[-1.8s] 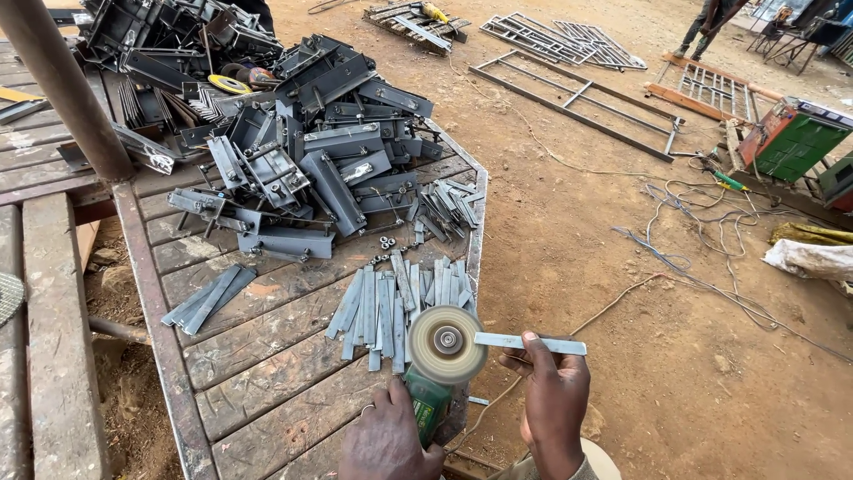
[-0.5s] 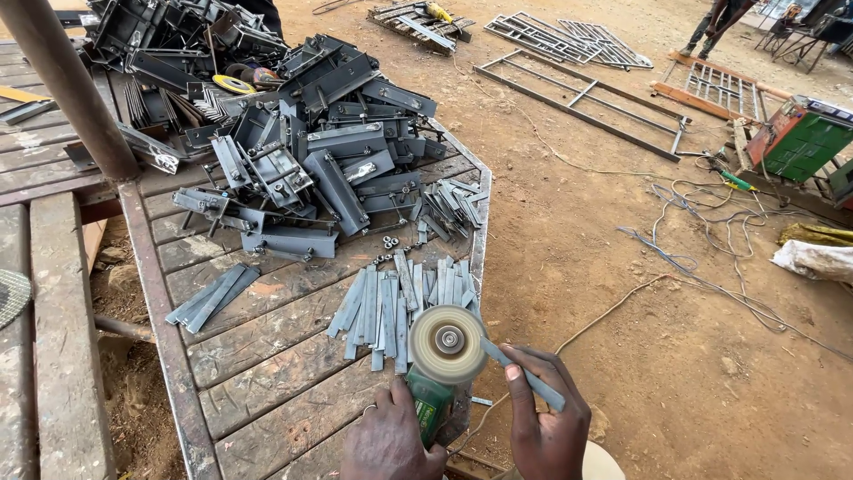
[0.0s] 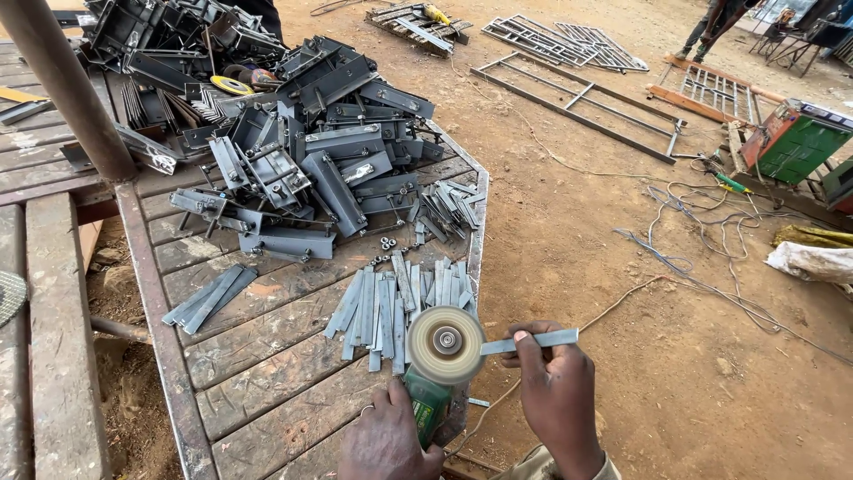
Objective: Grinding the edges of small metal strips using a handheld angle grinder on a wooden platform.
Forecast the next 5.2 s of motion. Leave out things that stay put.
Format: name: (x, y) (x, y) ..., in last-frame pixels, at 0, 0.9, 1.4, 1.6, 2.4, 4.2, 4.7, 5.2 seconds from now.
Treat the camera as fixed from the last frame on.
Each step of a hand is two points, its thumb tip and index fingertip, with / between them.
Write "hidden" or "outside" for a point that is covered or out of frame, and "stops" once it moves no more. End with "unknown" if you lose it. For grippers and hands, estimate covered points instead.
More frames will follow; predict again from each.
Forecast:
green angle grinder: (437, 373) (437, 373) (437, 373) (437, 374) (438, 372) hidden hidden (463, 342)
flat gray metal strip: (529, 343) (526, 342) (529, 345) (526, 345) (521, 343) (266, 291) (216, 287) (223, 310)
right hand: (522, 335)/(508, 337) (523, 332)/(515, 325) (522, 335)/(515, 331) (516, 335)/(510, 331) (508, 340)/(496, 329) (248, 295)/(253, 273) (220, 296)/(226, 299) (222, 303)/(211, 260)

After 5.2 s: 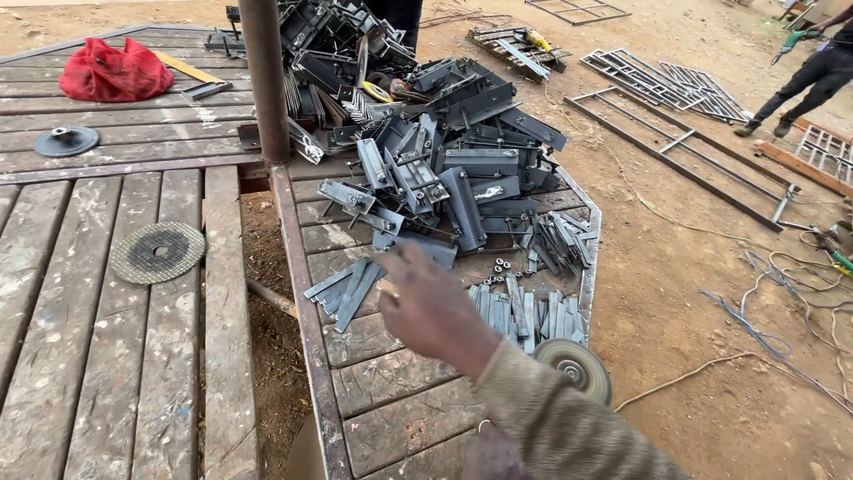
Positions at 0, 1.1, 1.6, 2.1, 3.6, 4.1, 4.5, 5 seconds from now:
green angle grinder: (566, 380) (465, 364) (466, 370) (474, 380) (531, 404) stops
flat gray metal strip: hidden hidden hidden (580, 344) (610, 447) (631, 472) (682, 434) (651, 427)
left hand: (512, 421)/(500, 401) (475, 435)/(429, 392) (476, 449)/(430, 407) (478, 463)/(432, 409) outside/(488, 435) (508, 476)/(486, 433) outside/(489, 436) outside/(487, 434)
right hand: (388, 296)/(378, 254) (506, 351)/(523, 357) (512, 352)/(518, 346) (584, 337)/(575, 341) (600, 449)/(597, 441) (618, 454)/(619, 453) (705, 429)/(683, 425) (663, 425)/(654, 425)

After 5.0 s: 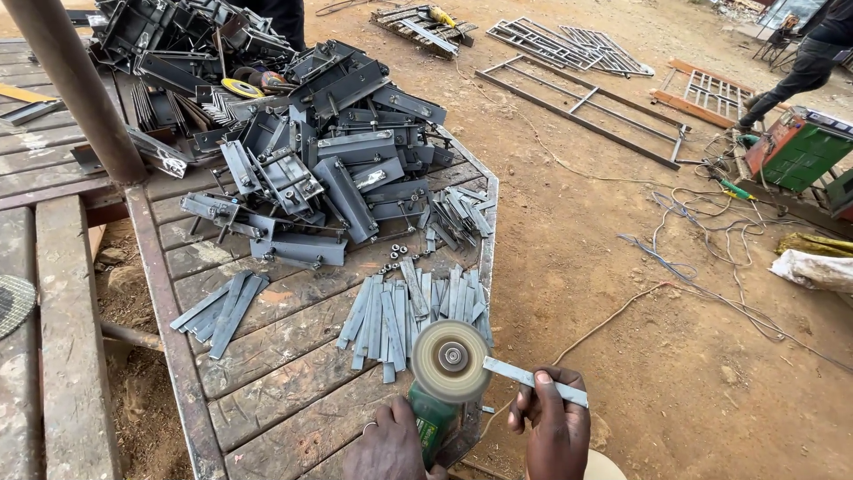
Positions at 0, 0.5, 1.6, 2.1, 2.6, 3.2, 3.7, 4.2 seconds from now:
flat gray metal strip: (536, 381) (531, 394) (537, 389) (540, 388) (541, 374) (539, 380) (536, 377) (518, 388)
right hand: (544, 377)/(539, 379) (536, 391)/(528, 390) (531, 382)/(520, 378) (546, 371)/(527, 387) (547, 370)/(530, 365) (542, 374)/(529, 374) (540, 370)/(526, 367) (507, 385)/(492, 366)

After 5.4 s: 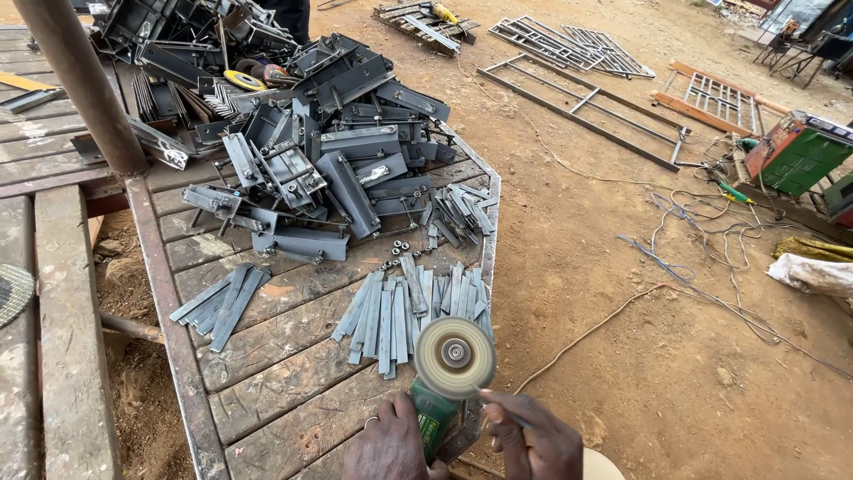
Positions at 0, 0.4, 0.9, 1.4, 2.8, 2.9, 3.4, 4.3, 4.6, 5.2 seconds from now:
flat gray metal strip: (509, 413) (536, 381) (537, 362) (524, 353) (519, 383) (516, 395) (526, 402) (501, 398) (535, 390) (529, 391)
right hand: (495, 406)/(485, 390) (551, 368)/(522, 366) (538, 354)/(525, 356) (519, 348)/(510, 356) (506, 385)/(496, 376) (501, 400)/(492, 393) (524, 404)/(512, 377) (490, 399)/(487, 382) (518, 386)/(522, 394) (531, 385)/(511, 389)

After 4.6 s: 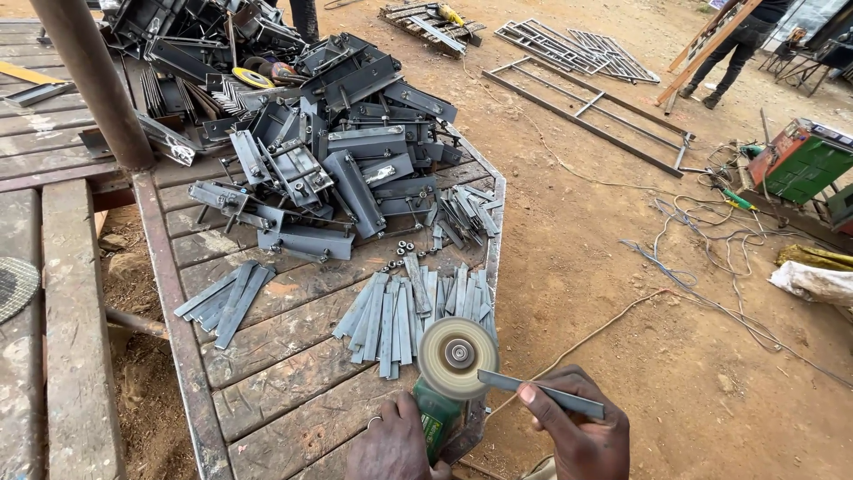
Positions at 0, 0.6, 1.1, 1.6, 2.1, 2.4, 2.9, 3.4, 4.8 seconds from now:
flat gray metal strip: (541, 393) (534, 394) (500, 429) (522, 400) (541, 386) (558, 390) (498, 393) (497, 410) (531, 395)
right hand: (524, 389)/(528, 397) (536, 388)/(516, 392) (494, 413)/(478, 424) (517, 402)/(515, 392) (540, 390)/(540, 381) (565, 382)/(558, 379) (491, 407)/(485, 378) (485, 418)/(487, 394) (523, 389)/(508, 377)

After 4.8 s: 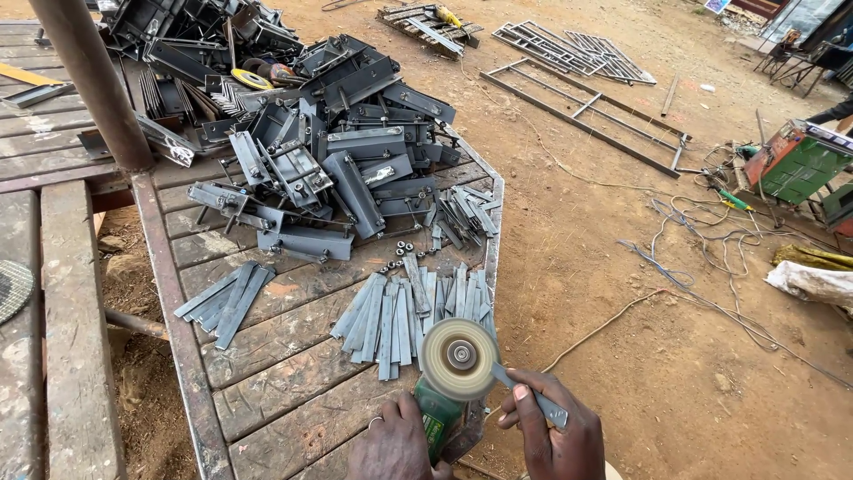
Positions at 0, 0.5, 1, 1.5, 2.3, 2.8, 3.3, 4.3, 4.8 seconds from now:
flat gray metal strip: (530, 393) (526, 382) (520, 398) (548, 371) (487, 409) (557, 383) (543, 379) (529, 396) (541, 387)
right hand: (523, 388)/(507, 376) (518, 376)/(503, 367) (507, 398)/(493, 377) (533, 370)/(528, 351) (490, 408)/(477, 382) (554, 377)/(547, 370) (544, 375)/(535, 370) (517, 387)/(505, 366) (537, 381)/(523, 370)

